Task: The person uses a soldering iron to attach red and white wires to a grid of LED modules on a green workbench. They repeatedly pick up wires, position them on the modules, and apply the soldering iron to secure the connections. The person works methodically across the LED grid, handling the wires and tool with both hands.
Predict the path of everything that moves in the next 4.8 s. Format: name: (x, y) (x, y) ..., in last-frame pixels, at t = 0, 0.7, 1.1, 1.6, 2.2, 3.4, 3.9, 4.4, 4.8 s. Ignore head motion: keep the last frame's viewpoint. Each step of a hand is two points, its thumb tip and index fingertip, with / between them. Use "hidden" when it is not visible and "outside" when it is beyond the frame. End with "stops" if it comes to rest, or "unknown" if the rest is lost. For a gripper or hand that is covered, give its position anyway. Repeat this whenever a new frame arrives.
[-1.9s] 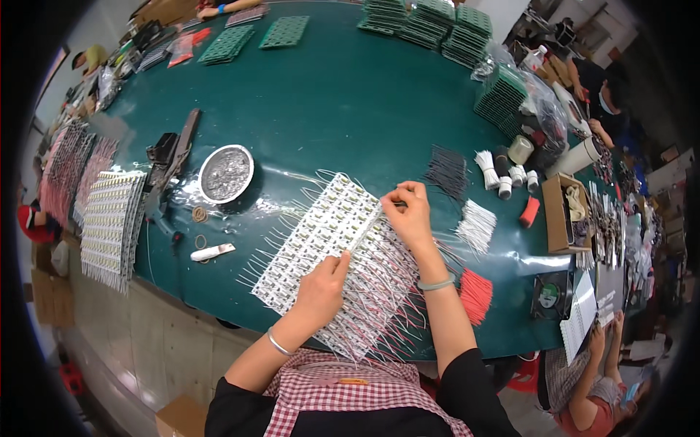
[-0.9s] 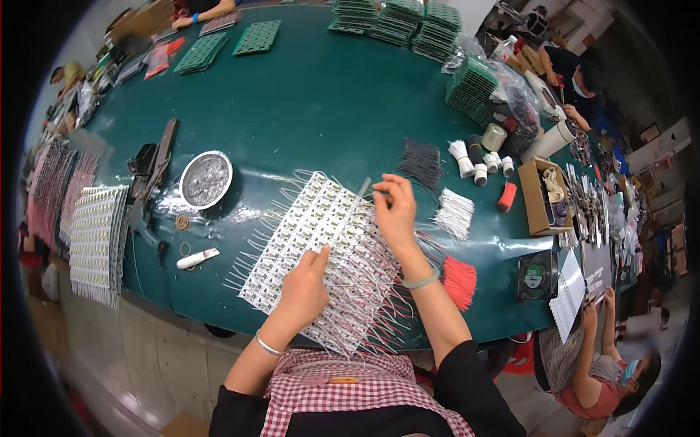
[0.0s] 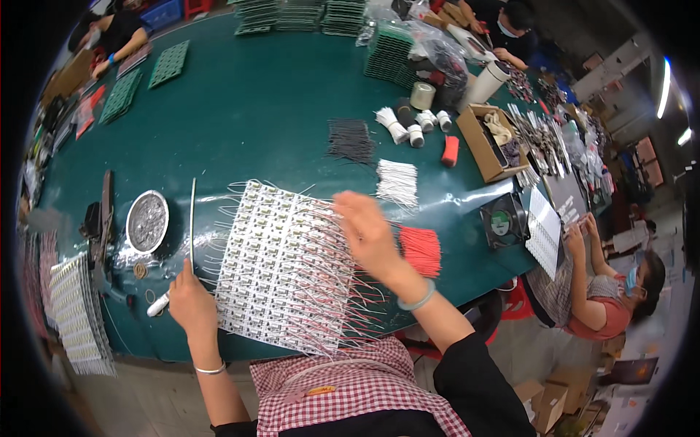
dark green soldering gun: (100, 275) (100, 275) (107, 272) (101, 287) (84, 330) hidden (241, 249) (266, 253) (269, 251)
small bunch of red wires: hidden hidden (421, 236) (430, 234) (427, 235) (331, 196) (305, 204) stops
left hand: (191, 281)/(183, 261) (122, 295)/(121, 309) (116, 276)/(114, 295) (106, 293)/(106, 296) (87, 360)/(83, 345) unknown
right hand: (342, 224)/(337, 207) (423, 244)/(422, 237) (426, 242)/(426, 238) (440, 235)/(437, 232) (438, 239)/(434, 236) (350, 202)/(338, 196) (317, 213)/(308, 201) stops

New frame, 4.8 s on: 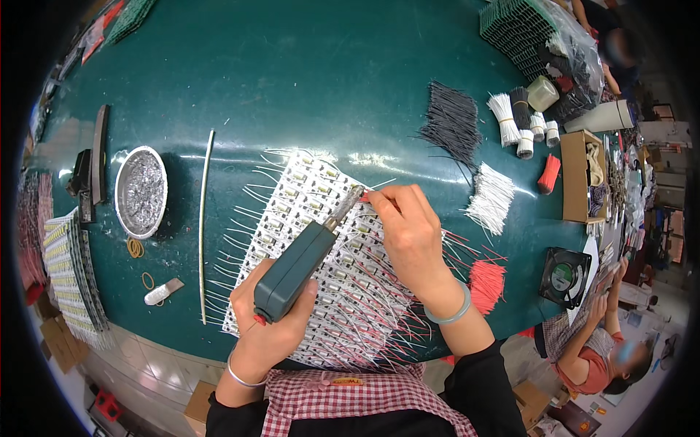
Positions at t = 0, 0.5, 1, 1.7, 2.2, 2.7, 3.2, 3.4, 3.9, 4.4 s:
dark green soldering gun: (305, 255) (303, 253) (94, 261) (283, 282) (294, 277) (295, 273) (277, 288) (280, 291) (286, 293) (292, 292)
small bunch of red wires: (366, 198) (366, 198) (365, 197) (357, 212) (357, 212) (358, 213) (360, 219) (352, 227) stops
left hand: (311, 284)/(301, 278) (307, 281)/(298, 277) (118, 283)/(110, 276) (294, 309)/(284, 292) (299, 305)/(290, 293) (297, 302)/(289, 293) (289, 312)/(278, 292) (290, 317)/(278, 297) (292, 321)/(282, 305) (293, 317)/(283, 308)
right hand: (382, 215)/(377, 193) (382, 215)/(375, 194) (381, 215)/(374, 195) (373, 229)/(368, 208) (371, 230)/(368, 209) (372, 231)/(368, 209) (371, 235)/(369, 214) (368, 246)/(363, 223) stops

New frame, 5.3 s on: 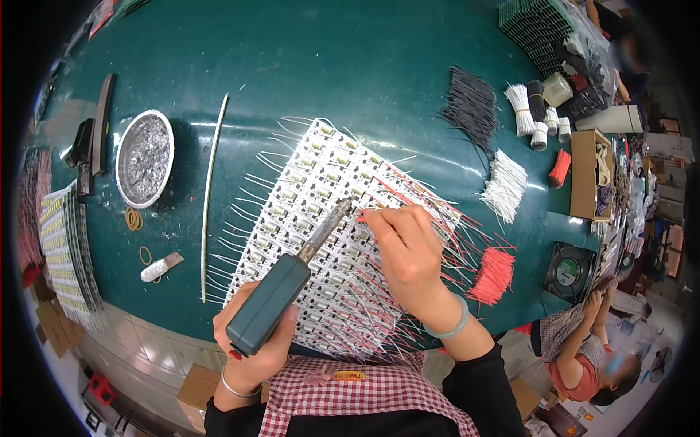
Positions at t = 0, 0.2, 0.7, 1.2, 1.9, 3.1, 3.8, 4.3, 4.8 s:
dark green soldering gun: (281, 283) (285, 285) (290, 284) (293, 282) (293, 281) (268, 287) (296, 278) (78, 256) (232, 296)
left hand: (290, 308)/(280, 289) (292, 313)/(282, 295) (293, 310)/(284, 297) (294, 309)/(283, 299) (293, 308)/(284, 294) (278, 314)/(263, 296) (293, 306)/(282, 295) (99, 279)/(90, 272) (255, 327)/(234, 300)

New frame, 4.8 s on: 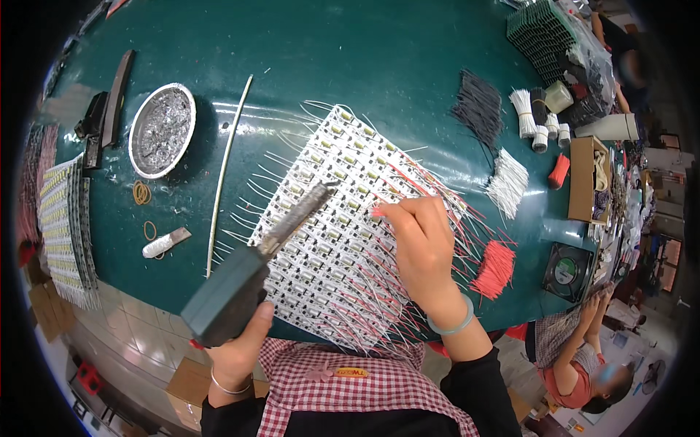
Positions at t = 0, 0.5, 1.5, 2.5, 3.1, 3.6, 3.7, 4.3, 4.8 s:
dark green soldering gun: (242, 273) (291, 280) (277, 280) (284, 290) (288, 288) (279, 292) (276, 293) (288, 287) (276, 288)
small bunch of red wires: (377, 212) (365, 218) (362, 219) (356, 231) stops
left hand: (263, 307)/(243, 277) (298, 307)/(289, 290) (286, 303)/(279, 286) (288, 313)/(283, 301) (289, 311)/(281, 304) (286, 315)/(278, 299) (284, 315)/(277, 299) (289, 312)/(284, 302) (284, 312)/(276, 299)
right hand: (394, 227)/(387, 209) (381, 233)/(375, 215) (378, 232)/(376, 214) (373, 244)/(367, 226) stops

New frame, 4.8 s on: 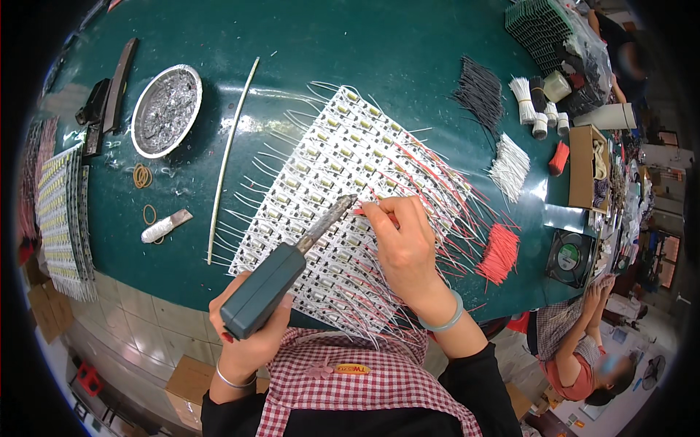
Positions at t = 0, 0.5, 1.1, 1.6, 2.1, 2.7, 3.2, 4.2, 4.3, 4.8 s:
dark green soldering gun: (277, 271) (264, 277) (278, 285) (280, 281) (268, 287) (264, 294) (272, 298) (269, 301) (266, 302) (268, 309)
small bunch of red wires: (360, 211) (362, 213) (353, 225) (352, 224) (353, 223) (348, 235) (345, 238) (346, 237) (348, 238) (336, 250)
left hand: (285, 296)/(277, 282) (281, 307)/(267, 288) (284, 310)/(276, 296) (283, 304)/(275, 295) (275, 311)/(266, 292) (272, 316)/(261, 300) (277, 320)/(269, 308) (274, 324)/(264, 311) (272, 325)/(263, 312) (271, 329)/(262, 319)
right hand: (375, 224)/(370, 205) (377, 226)/(372, 208) (371, 238)/(363, 220) (370, 239)/(364, 218) (371, 237)/(365, 220) (367, 250)/(359, 233) (361, 252)/(356, 236) (362, 252)/(359, 236) (363, 255)/(359, 238) (354, 263)/(346, 249)

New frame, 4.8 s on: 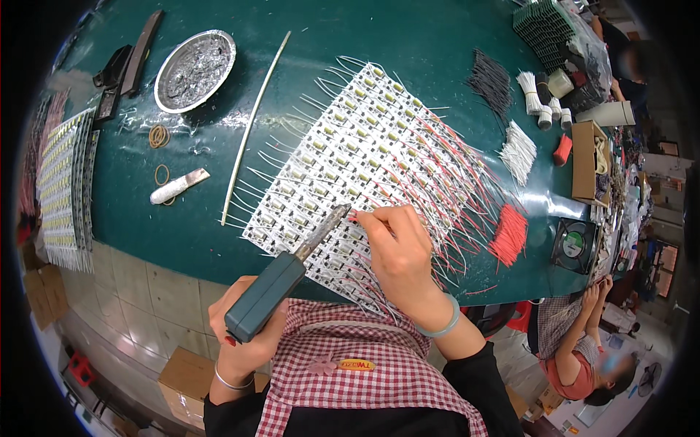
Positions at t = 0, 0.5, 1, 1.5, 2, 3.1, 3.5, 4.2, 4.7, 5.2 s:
dark green soldering gun: (278, 277) (284, 277) (275, 281) (266, 283) (271, 291) (263, 292) (259, 298) (268, 299) (259, 303) (268, 298)
small bunch of red wires: (353, 217) (353, 217) (352, 216) (356, 222) (346, 230) (345, 230) (337, 240) stops
left hand: (280, 300)/(272, 288) (284, 301)/(275, 291) (279, 303)/(271, 292) (274, 308)/(264, 292) (274, 312)/(266, 301) (269, 315)/(260, 299) (265, 319)/(256, 303) (268, 321)/(259, 310) stops
right hand: (370, 232)/(364, 215) (370, 235)/(364, 214) (370, 234)/(364, 214) (369, 240)/(366, 221) (359, 245)/(356, 228) (361, 248)/(356, 228) (354, 256)/(347, 241) stops

